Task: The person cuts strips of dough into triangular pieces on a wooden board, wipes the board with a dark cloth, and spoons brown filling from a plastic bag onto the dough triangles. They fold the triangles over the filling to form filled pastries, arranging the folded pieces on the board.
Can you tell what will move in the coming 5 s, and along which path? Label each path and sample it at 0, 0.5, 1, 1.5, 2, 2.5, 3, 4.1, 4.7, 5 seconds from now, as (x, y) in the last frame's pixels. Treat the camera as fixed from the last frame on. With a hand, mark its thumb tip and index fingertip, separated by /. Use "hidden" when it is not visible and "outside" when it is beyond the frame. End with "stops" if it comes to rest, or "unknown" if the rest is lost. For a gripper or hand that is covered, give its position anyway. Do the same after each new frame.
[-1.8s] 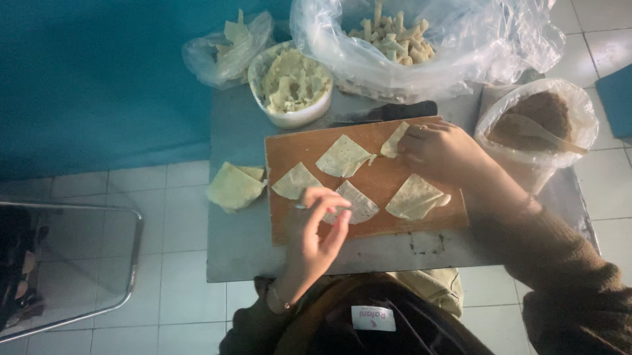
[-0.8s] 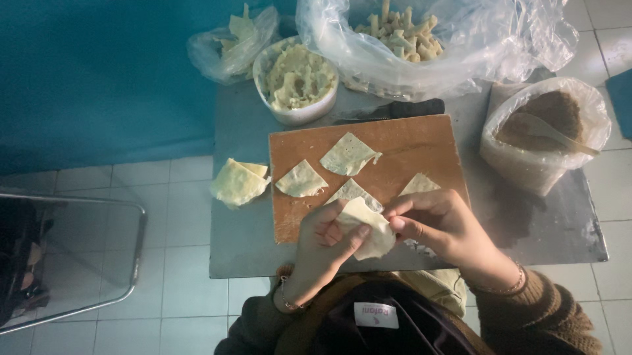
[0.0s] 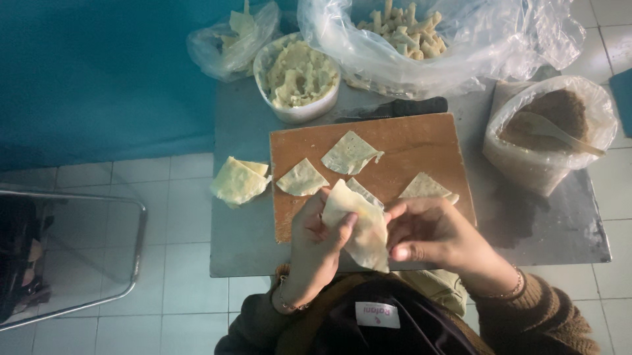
triangular dough wrapper: (358, 225) (367, 210) (411, 140) (407, 160) stops
left hand: (351, 218)/(349, 200) (368, 215)/(362, 204) (340, 192)/(322, 166) (339, 192)/(335, 182) (337, 201)/(336, 193) (336, 197)/(336, 190) (359, 223)/(357, 204) (363, 226)/(365, 207) stops
right hand: (395, 251)/(382, 228) (388, 217)/(380, 198) (421, 157)/(426, 154) (385, 117)/(362, 97) (327, 97)/(304, 64) (323, 80)/(318, 73) (375, 173)/(373, 156) (379, 215)/(368, 193) (395, 202)/(376, 175) (372, 199)/(347, 188)

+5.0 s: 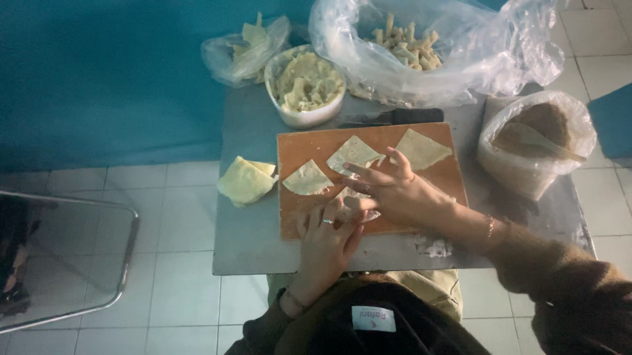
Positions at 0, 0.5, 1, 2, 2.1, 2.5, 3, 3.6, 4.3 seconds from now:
left hand: (361, 230)/(363, 209) (328, 210)/(331, 195) (311, 196)/(317, 182) (328, 213)/(321, 183) (328, 214)/(322, 182) (331, 213)/(325, 184) (330, 213)/(325, 186) (356, 190)/(360, 155) (356, 195)/(364, 168)
right hand: (370, 207)/(345, 195) (378, 175)/(364, 135) (336, 163)/(320, 147) (344, 191)/(321, 173) (347, 185)/(321, 168) (342, 197)/(323, 185) (355, 172)/(329, 158) (370, 158)/(354, 124) (386, 168)/(362, 156)

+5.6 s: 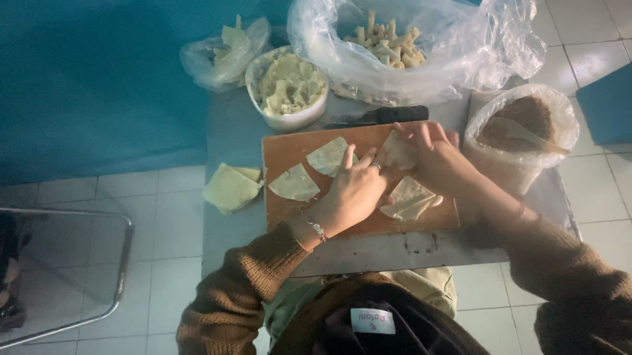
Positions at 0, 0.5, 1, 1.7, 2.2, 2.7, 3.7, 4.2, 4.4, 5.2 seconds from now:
left hand: (392, 200)/(391, 175) (389, 200)/(389, 172) (383, 198)/(388, 174) (383, 192)/(386, 169) (408, 244)/(413, 204) (407, 245)/(412, 209) (407, 252)/(409, 214) (386, 253)/(389, 229) (378, 248)/(376, 232) (356, 231)/(353, 206)
right hand: (398, 169)/(402, 126) (412, 170)/(400, 129) (419, 179)/(406, 164) (442, 153)/(432, 137) (434, 214)/(415, 174) (442, 216)/(419, 184) (444, 198)/(426, 179) (432, 185)/(411, 172) (438, 188)/(416, 172) (375, 209)/(357, 188)

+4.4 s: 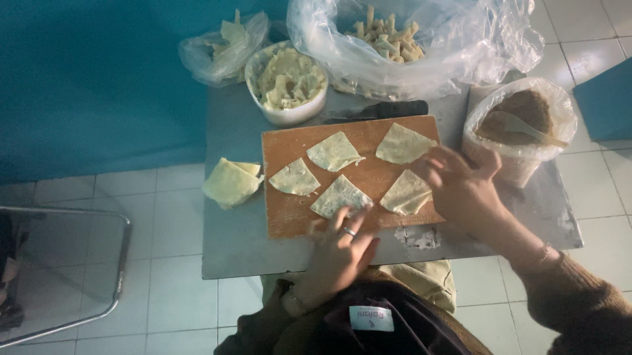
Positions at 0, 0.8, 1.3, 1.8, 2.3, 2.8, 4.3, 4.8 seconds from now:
left hand: (377, 244)/(376, 228) (356, 227)/(353, 202) (356, 229)/(354, 204) (355, 222)/(350, 196) (353, 186)/(348, 154) (345, 189)/(345, 174) (344, 187)/(346, 173) (349, 189)/(351, 174)
right hand: (437, 183)/(415, 168) (375, 205)/(357, 184) (370, 193)/(349, 176) (381, 160)/(348, 132) (385, 149)/(363, 126) (350, 168)/(330, 149) (369, 174)/(352, 163) (377, 167)/(356, 140)

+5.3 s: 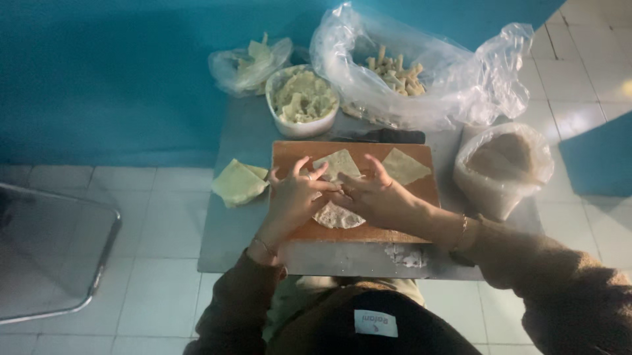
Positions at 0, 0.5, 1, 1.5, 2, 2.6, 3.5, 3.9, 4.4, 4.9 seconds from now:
pale plastic spoon: (509, 176) (509, 176) (509, 176) (504, 159) (512, 166) (491, 185) (365, 206) (366, 203) (372, 191) (361, 165)
left hand: (334, 201)/(336, 190) (335, 197)/(336, 188) (329, 200)/(327, 191) (318, 190)/(319, 181) (318, 188)/(319, 180) (327, 208)/(331, 198) (316, 228)/(332, 208) (314, 233)/(333, 218) (313, 231)/(345, 226) (312, 190)/(334, 167)
right hand: (357, 202)/(340, 192) (388, 199)/(380, 177) (507, 192)/(528, 204) (512, 175)/(514, 181) (526, 165)/(519, 172) (515, 191)/(501, 198) (383, 206)/(385, 204) (386, 204)/(386, 198) (399, 189)/(399, 188) (381, 170)/(380, 166)

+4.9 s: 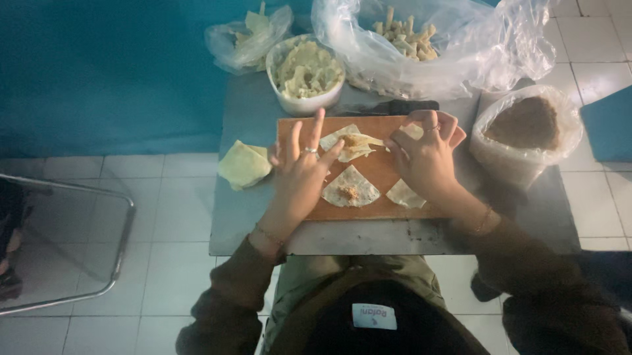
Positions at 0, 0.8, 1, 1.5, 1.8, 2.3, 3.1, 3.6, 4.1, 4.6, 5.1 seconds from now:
pale plastic spoon: (370, 141) (371, 144) (374, 141) (507, 113) (536, 134) stops
left hand: (321, 169)/(342, 145) (320, 160)/(328, 150) (323, 159)/(324, 156) (323, 158)/(317, 159) (333, 164)/(345, 159) (324, 200)/(315, 192) (327, 193)/(330, 178) (344, 202)/(350, 180) (335, 206)/(346, 190) (340, 196)/(340, 190) (343, 191)/(344, 184)
right hand: (392, 145)/(390, 142) (390, 156)/(390, 153) (394, 148)/(396, 145) (545, 135)/(544, 135) (568, 144)/(583, 139) (374, 202)/(384, 190) (366, 199)/(376, 187) (357, 199)/(370, 173) (359, 210)/(361, 173) (353, 206)/(347, 170) (351, 196)/(347, 175)

